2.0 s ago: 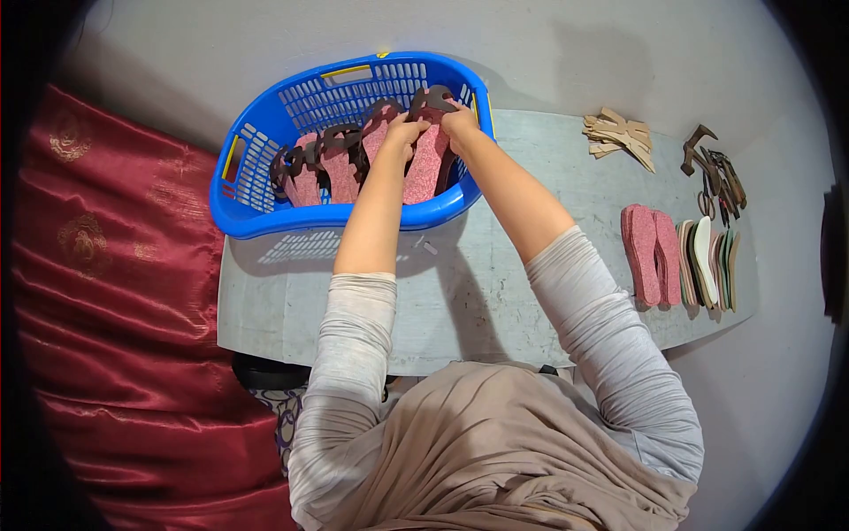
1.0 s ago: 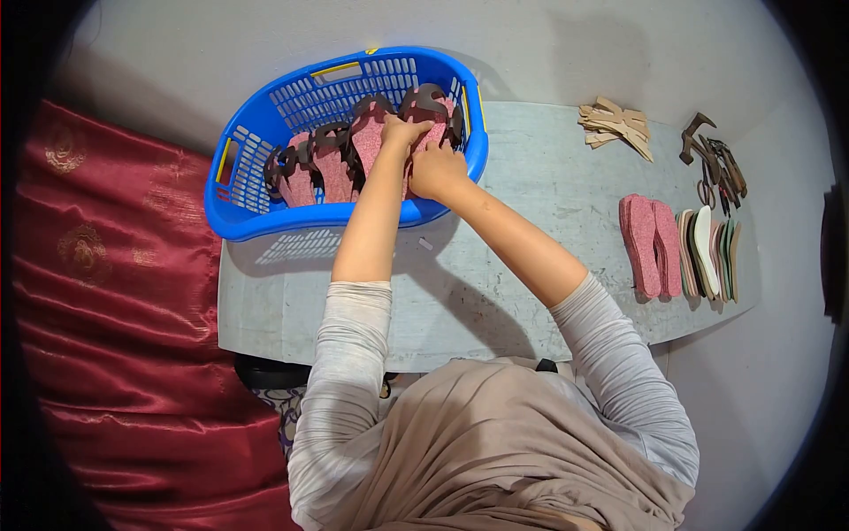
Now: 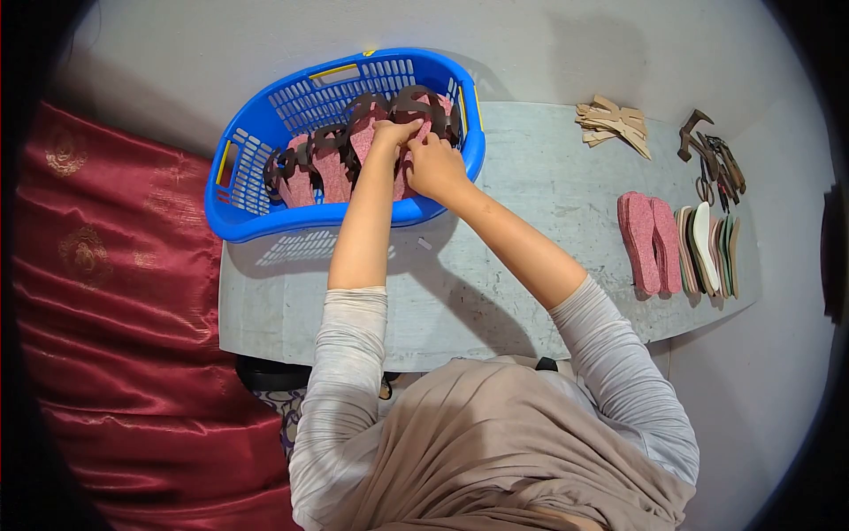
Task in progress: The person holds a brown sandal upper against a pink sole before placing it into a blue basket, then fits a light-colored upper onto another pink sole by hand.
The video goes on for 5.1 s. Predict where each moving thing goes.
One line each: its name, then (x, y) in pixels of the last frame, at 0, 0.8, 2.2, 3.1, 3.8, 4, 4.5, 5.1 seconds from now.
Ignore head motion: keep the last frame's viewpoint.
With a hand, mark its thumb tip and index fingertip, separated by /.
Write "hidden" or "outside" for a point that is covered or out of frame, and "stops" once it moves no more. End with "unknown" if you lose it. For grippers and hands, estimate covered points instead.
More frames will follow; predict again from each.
pink speckled sole: (641, 242) (641, 242) (590, 246) (599, 236) (605, 271) stops
tan textured H-shaped upper: (614, 119) (614, 119) (617, 118) (644, 122) (603, 243) (599, 259) (575, 241) (571, 236)
left hand: (418, 121)/(404, 123) (517, 302)/(516, 301) (610, 260)/(592, 248) (611, 251)/(595, 238) (594, 279)/(579, 278) (574, 266)/(574, 263) (547, 271)/(543, 265) (545, 262)/(539, 257)
right hand: (416, 168)/(416, 149) (624, 266)/(630, 256) (632, 132)/(633, 120) (651, 127)/(648, 132) (631, 252)/(622, 251) (632, 264)/(622, 260) (629, 238)/(627, 233) (616, 243)/(627, 225)

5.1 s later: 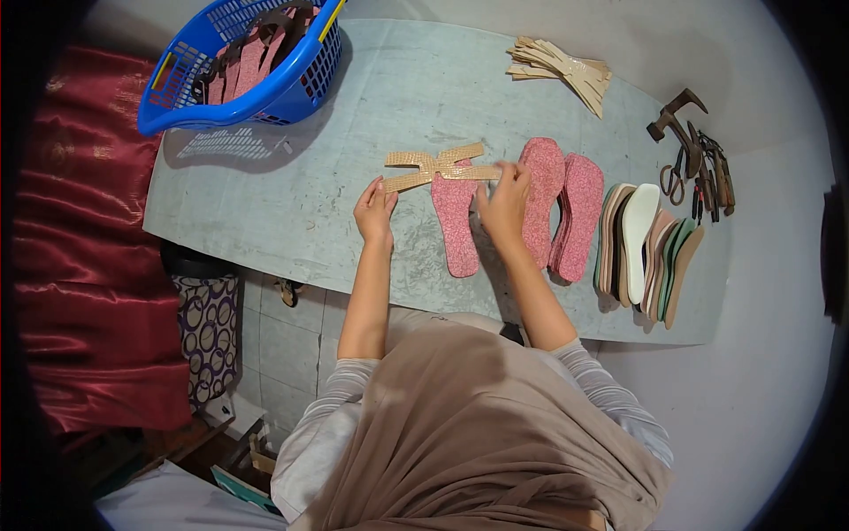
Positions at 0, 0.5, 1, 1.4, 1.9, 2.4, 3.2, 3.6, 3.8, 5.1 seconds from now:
pink speckled sole: (455, 215) (459, 213) (455, 195) (454, 194) (452, 196) (453, 199) (450, 202) (453, 200) (452, 201) (444, 227)
tan textured H-shaped upper: (436, 166) (449, 165) (459, 153) (451, 149) (444, 147) (446, 161) (439, 154) (440, 163) (430, 173) (449, 169)
left hand: (381, 184)/(382, 178) (399, 186)/(397, 179) (410, 179)/(410, 175) (389, 175)/(390, 171) (394, 179)/(396, 175) (406, 180)/(424, 173) (409, 182)/(409, 175) (429, 193)/(411, 174) (427, 190)/(408, 175) (426, 191)/(431, 183)
right hand: (480, 184)/(503, 167) (445, 233)/(472, 209) (447, 223)/(469, 189) (443, 226)/(472, 190) (442, 232)/(469, 190) (445, 233)/(472, 193) (442, 239)/(468, 197) (445, 237)/(471, 199) (442, 238)/(469, 201) (506, 187)/(500, 185)

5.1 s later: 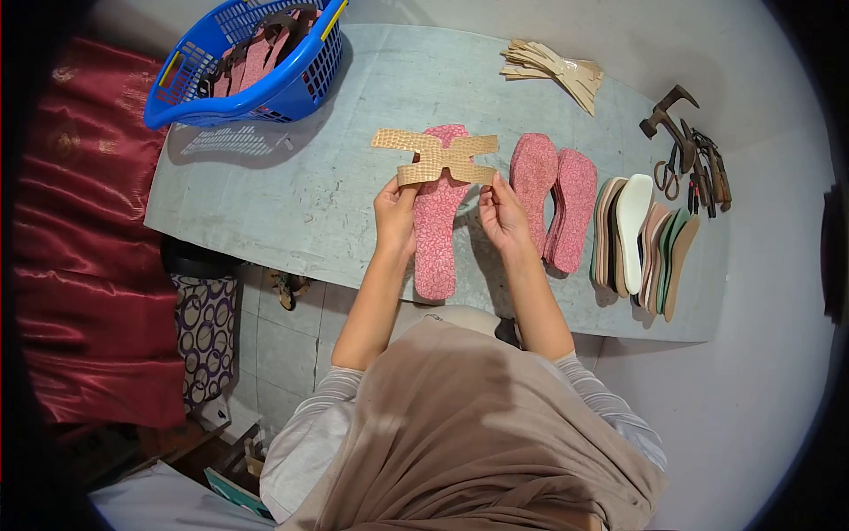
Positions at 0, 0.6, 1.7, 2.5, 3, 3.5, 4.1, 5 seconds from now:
pink speckled sole: (436, 210) (439, 207) (462, 205) (463, 213) (461, 214) (460, 214) (466, 207) (459, 219)
tan textured H-shaped upper: (442, 157) (434, 155) (462, 158) (461, 175) (456, 176) (453, 182) (470, 164) (469, 177)
left hand: (419, 175)/(424, 169) (417, 179)/(418, 170) (441, 186)/(438, 170) (421, 168)/(431, 164) (424, 175)/(433, 166) (430, 190)/(435, 179) (425, 180)/(435, 158) (450, 200)/(453, 193)
right hand: (499, 175)/(493, 174) (464, 186)/(452, 174) (473, 179)/(471, 173) (468, 189)/(466, 179) (465, 189)/(464, 179) (467, 197)/(464, 185) (477, 180)/(477, 172) (516, 163)/(502, 155)

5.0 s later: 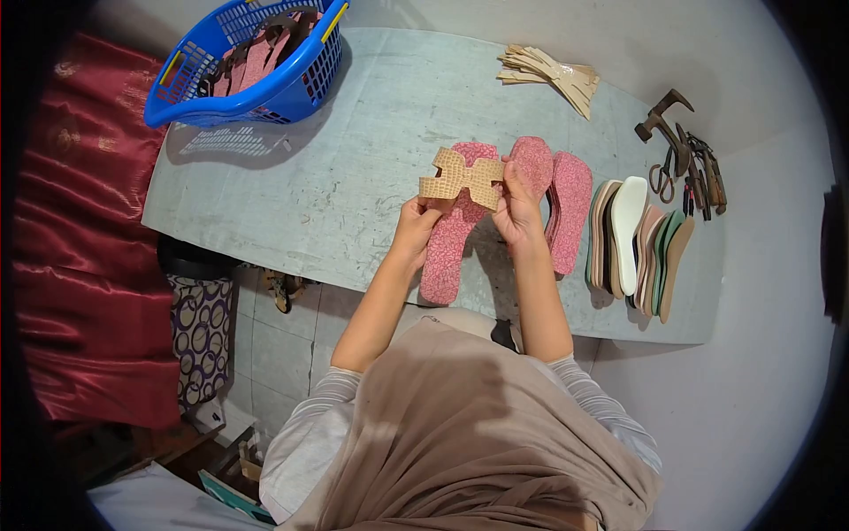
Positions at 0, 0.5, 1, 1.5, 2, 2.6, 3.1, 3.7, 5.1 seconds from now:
pink speckled sole: (455, 219) (457, 220) (452, 215) (451, 221) (449, 221) (456, 222) (444, 210) (443, 212) (182, 74)
tan textured H-shaped upper: (466, 178) (464, 185) (459, 177) (464, 181) (461, 183) (467, 183) (439, 166) (447, 178) (168, 32)
left hand: (446, 201)/(450, 193) (451, 205)/(453, 196) (447, 198)/(447, 192) (449, 202)/(450, 198) (449, 202)/(449, 196) (455, 202)/(455, 193) (431, 190)/(433, 184) (431, 195)/(432, 187) (175, 77)/(181, 73)
right hand: (511, 164)/(497, 157) (494, 177)/(483, 169) (497, 187)/(477, 170) (491, 188)/(477, 174) (483, 185)/(473, 177) (492, 184)/(479, 167) (462, 194)/(458, 177) (451, 196)/(450, 188) (212, 128)/(216, 119)

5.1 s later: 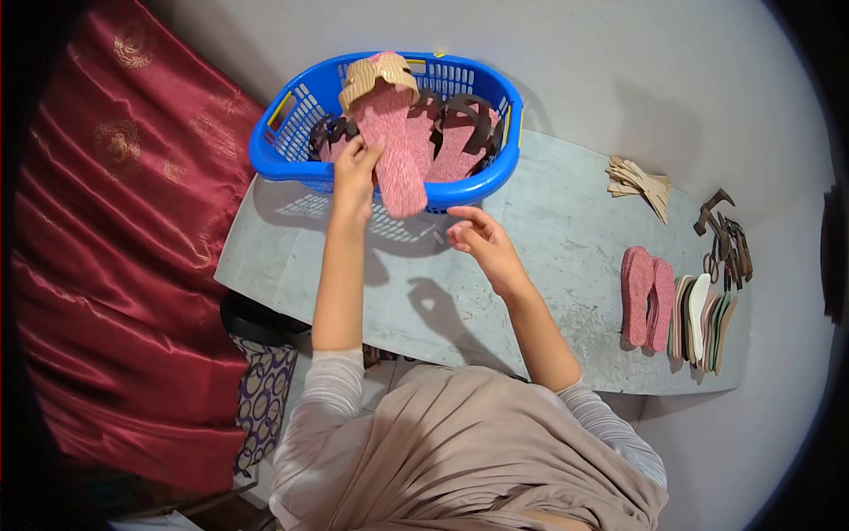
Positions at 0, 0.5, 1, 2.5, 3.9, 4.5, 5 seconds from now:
pink speckled sole: (391, 139) (450, 122) (400, 122) (414, 131) stops
tan textured H-shaped upper: (375, 73) (455, 77) (401, 80) (417, 93) stops
left hand: (385, 140)/(385, 137) (451, 120)/(447, 119) (397, 120)/(395, 119) (419, 132)/(406, 143) (421, 133)/(401, 140) (432, 242)/(428, 235) (583, 290)/(582, 284)
right hand: (459, 229)/(451, 216) (468, 205)/(461, 201) (469, 212)/(463, 211) (466, 223)/(459, 220) (471, 228)/(465, 224) (611, 292)/(609, 285) (656, 320)/(673, 318)

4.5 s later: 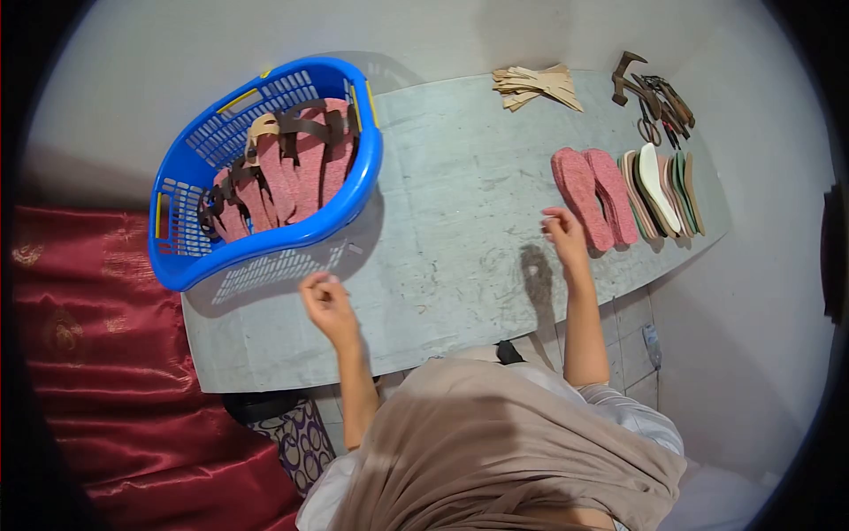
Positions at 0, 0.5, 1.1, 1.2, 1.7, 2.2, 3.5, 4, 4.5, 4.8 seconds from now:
pink speckled sole: (613, 195) (613, 189) (541, 210) (533, 208) (517, 235) (526, 237) (525, 252) stops
cream glossy H-shaped upper: (537, 82) (537, 82) (537, 82) (537, 82) (540, 86) (546, 81) (542, 227) (549, 210) (547, 200) (516, 236)
left hand: (333, 280)/(325, 276) (515, 239)/(511, 233) (563, 214)/(540, 205) (555, 215)/(526, 204) (534, 239)/(508, 231) (536, 239)/(516, 228) (536, 254)/(525, 236) (520, 257)/(520, 251) (534, 252)/(512, 233) (477, 244)/(475, 236)
right hand: (549, 220)/(544, 214) (615, 215)/(632, 204) (591, 209)/(582, 193) (571, 140)/(566, 135) (559, 106)/(564, 96) (554, 95)/(552, 95) (563, 213)/(547, 216) (566, 187)/(560, 193) (547, 220)/(539, 206) (542, 250)/(528, 242)

